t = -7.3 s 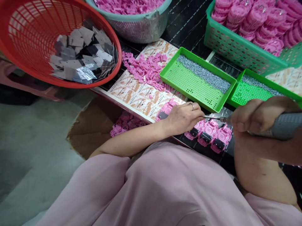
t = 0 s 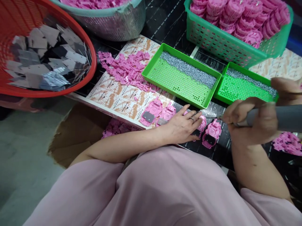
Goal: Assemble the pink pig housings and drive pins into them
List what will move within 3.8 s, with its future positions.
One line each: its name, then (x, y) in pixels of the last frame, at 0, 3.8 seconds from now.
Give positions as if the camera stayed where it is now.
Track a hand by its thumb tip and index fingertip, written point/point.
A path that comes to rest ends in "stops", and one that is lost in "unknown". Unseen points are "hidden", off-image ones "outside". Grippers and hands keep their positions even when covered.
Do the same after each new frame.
grey electric screwdriver: (269, 118) (290, 79)
pink pig housing with plate: (212, 134) (203, 129)
left hand: (198, 137)/(201, 119) (204, 143)/(206, 121)
right hand: (259, 107)/(249, 115) (289, 57)/(263, 79)

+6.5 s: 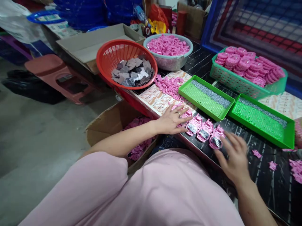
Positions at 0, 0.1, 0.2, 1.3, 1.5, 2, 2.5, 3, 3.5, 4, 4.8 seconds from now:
light green pin tray: (206, 97) (206, 97) (206, 97) (211, 89) stops
left hand: (187, 130)/(192, 118) (184, 136)/(190, 123) (182, 136)/(188, 124) (171, 108)/(174, 107) (173, 107)/(177, 106) (178, 104)/(183, 105) stops
right hand: (211, 149)/(215, 136) (203, 149)/(205, 134) (200, 149)/(203, 134) (208, 100)/(210, 104) (210, 98)/(212, 100) (228, 80)/(229, 82) (250, 65)/(254, 64) (252, 68)/(256, 66) (246, 72)/(252, 67) (245, 72)/(251, 68) (248, 71)/(254, 68)

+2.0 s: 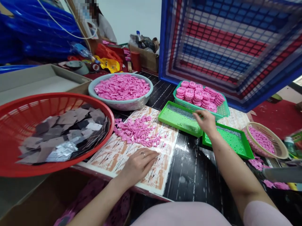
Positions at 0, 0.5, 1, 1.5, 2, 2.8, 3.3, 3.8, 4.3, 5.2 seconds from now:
stack of pink pig housings: hidden hidden hidden (208, 99) (207, 99) (209, 97) (212, 97) (189, 161) (191, 175) (181, 160)
left hand: (155, 157)/(160, 155) (151, 155)/(158, 154) (151, 155)/(158, 153) (152, 155)/(157, 153) (152, 156)/(157, 153) (152, 156)/(157, 153) (152, 155)/(158, 153) (165, 165)/(168, 145) (187, 184)/(198, 157) (179, 171)/(176, 149)
right hand: (194, 114)/(195, 113) (204, 95)/(206, 94) (206, 98)/(208, 95) (203, 101)/(205, 96) (202, 101)/(205, 96) (204, 100)/(207, 97) (210, 103)/(217, 91) (195, 177)/(190, 155) (194, 187)/(193, 164) (203, 180)/(199, 165)

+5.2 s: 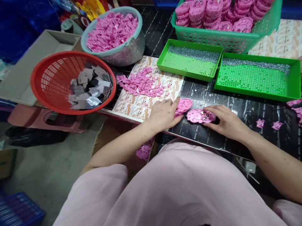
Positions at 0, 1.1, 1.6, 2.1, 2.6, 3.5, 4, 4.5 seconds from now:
stack of pink pig housings: (183, 107) (177, 107) (161, 105) (160, 111) (160, 109) (139, 116) (139, 114) (151, 112)
pink pig face housing: (201, 116) (234, 115) (223, 116) stops
pink pig face housing: hidden (213, 120) (212, 119) (199, 118) (187, 117) stops
pink pig face housing: hidden (187, 114) (187, 114) (188, 114) (194, 109) (173, 116) stops
pink pig face housing: hidden hidden (173, 114) (173, 114) (173, 114) (173, 114) (173, 114) (166, 118)
left hand: (181, 115)/(177, 97) (180, 114)/(172, 98) (166, 110)/(154, 97) (165, 115)/(154, 105) (159, 114)/(152, 103) (126, 118)/(137, 107) (133, 121)/(135, 110) (150, 121)/(146, 108)
right hand: (205, 122)/(202, 109) (232, 124)/(241, 114) (202, 127)/(206, 112) (184, 124)/(186, 108) (193, 116)/(192, 100) (153, 104)/(150, 106) (151, 102)/(151, 98) (170, 127)/(163, 118)

